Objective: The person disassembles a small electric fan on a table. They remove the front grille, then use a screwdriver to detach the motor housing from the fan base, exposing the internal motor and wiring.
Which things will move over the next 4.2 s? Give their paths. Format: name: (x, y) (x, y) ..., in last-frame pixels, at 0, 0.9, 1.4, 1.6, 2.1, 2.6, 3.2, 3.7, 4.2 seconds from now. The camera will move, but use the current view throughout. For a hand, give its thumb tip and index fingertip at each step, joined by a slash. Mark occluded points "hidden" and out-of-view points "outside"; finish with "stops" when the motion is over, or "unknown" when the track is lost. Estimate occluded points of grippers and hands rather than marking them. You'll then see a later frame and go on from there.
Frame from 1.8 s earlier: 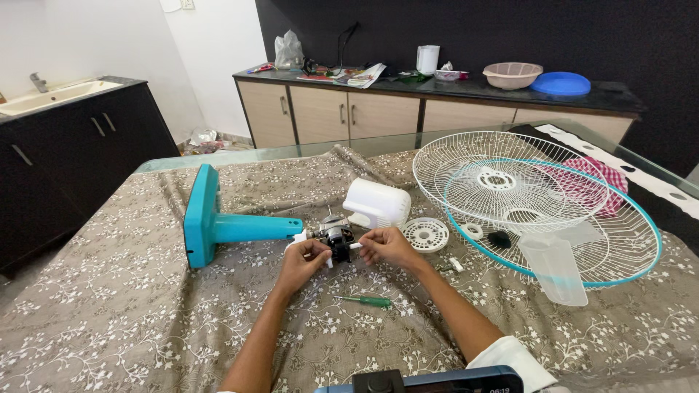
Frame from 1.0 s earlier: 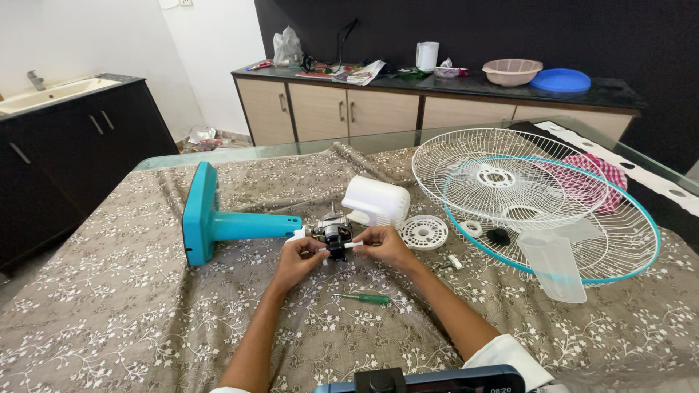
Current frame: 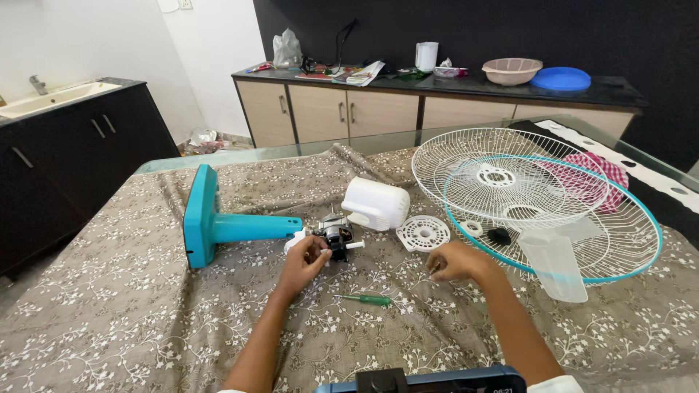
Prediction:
green-handled screwdriver: (367, 299) (367, 299) (370, 279) (388, 273) (392, 242) (381, 244) stops
right hand: (432, 282)/(426, 268) (391, 295)/(387, 271) (383, 289)/(365, 282) (401, 277)/(388, 270) (408, 247)/(392, 238) (389, 248)/(376, 239) (378, 247)/(372, 242) stops

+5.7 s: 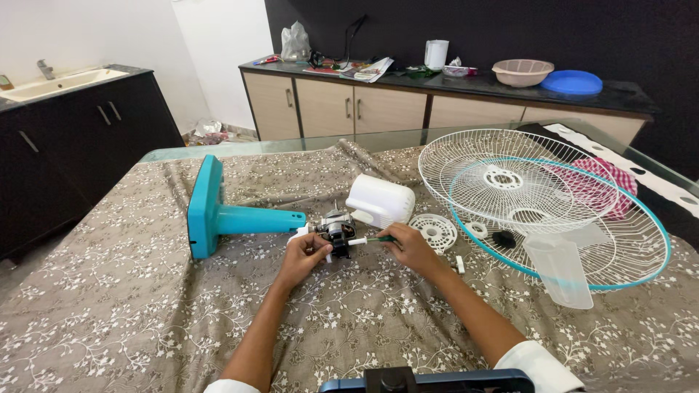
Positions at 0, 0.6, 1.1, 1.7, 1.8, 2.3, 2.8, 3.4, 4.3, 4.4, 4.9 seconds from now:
fan motor assembly with white knob: (336, 233) (339, 233) (338, 233) (332, 230) (333, 231) (334, 228) (332, 229) (333, 229) (323, 226) stops
green-handled screwdriver: (381, 239) (387, 239) (397, 239) (381, 235) (381, 236) (372, 245) (371, 250) (369, 248) (384, 236) (386, 235) (394, 229)
left hand: (330, 248)/(328, 249) (332, 248)/(330, 250) (362, 253)/(325, 230) (331, 240)/(320, 216) (329, 239)/(324, 215) (321, 233)/(319, 217) (318, 230)/(318, 214) (322, 233)/(317, 215) (318, 230)/(305, 216) stops
right hand: (382, 246)/(381, 237) (394, 246)/(388, 242) (399, 246)/(397, 236) (381, 242)/(373, 232) (378, 240)/(371, 228) (365, 248)/(362, 221) (364, 256)/(359, 225) (361, 252)/(361, 222) (392, 241)/(378, 224) (391, 239)/(379, 222) (408, 233)/(404, 214)

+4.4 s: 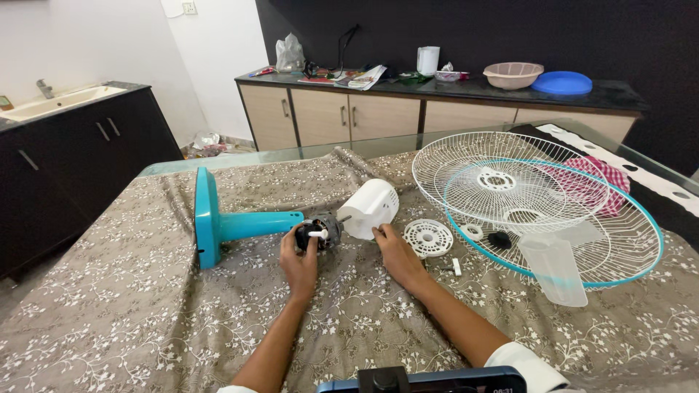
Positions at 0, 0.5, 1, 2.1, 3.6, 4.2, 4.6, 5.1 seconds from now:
fan motor assembly with white knob: (319, 231) (322, 233) (316, 231) (322, 238) (334, 236) stops
green-handled screwdriver: (384, 240) (391, 234) (401, 227) hidden hidden hidden hidden hidden
white plastic motor housing: (368, 209) (387, 204) stops
left hand: (313, 236)/(301, 223) (313, 238)/(304, 222) (307, 236)/(297, 222) (336, 248)/(303, 245) (349, 255)/(320, 246) (347, 253)/(322, 244) stops
right hand: (388, 244)/(376, 227) (405, 237)/(401, 218) (413, 236)/(412, 217) (349, 253)/(347, 237) (360, 248)/(358, 240) (361, 250)/(360, 243) (364, 238)/(359, 242) (361, 243)/(358, 244)

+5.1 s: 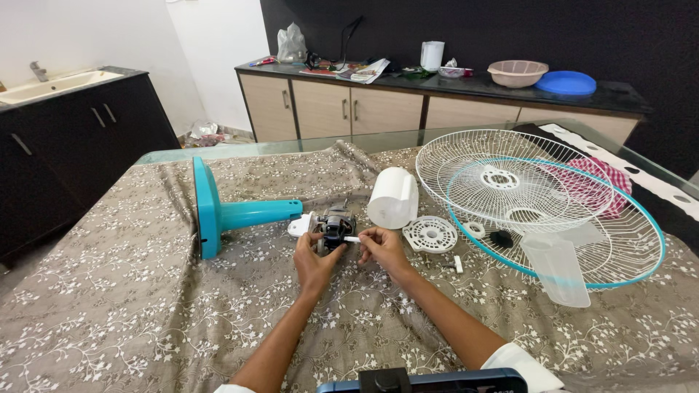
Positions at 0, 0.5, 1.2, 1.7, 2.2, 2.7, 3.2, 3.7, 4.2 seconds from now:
green-handled screwdriver: hidden hidden (396, 265) (384, 251) (372, 252) stops
left hand: (345, 247)/(323, 237) (343, 244)/(322, 233) (327, 234)/(323, 236) (327, 234)/(322, 238) (324, 232)/(320, 237) (342, 247)/(322, 231) stops
right hand: (362, 237)/(359, 239) (360, 244)/(353, 235) (351, 249)/(339, 234) (386, 261)/(394, 253) (371, 260)/(368, 249) (368, 255)/(368, 248) (364, 252)/(365, 246) stops

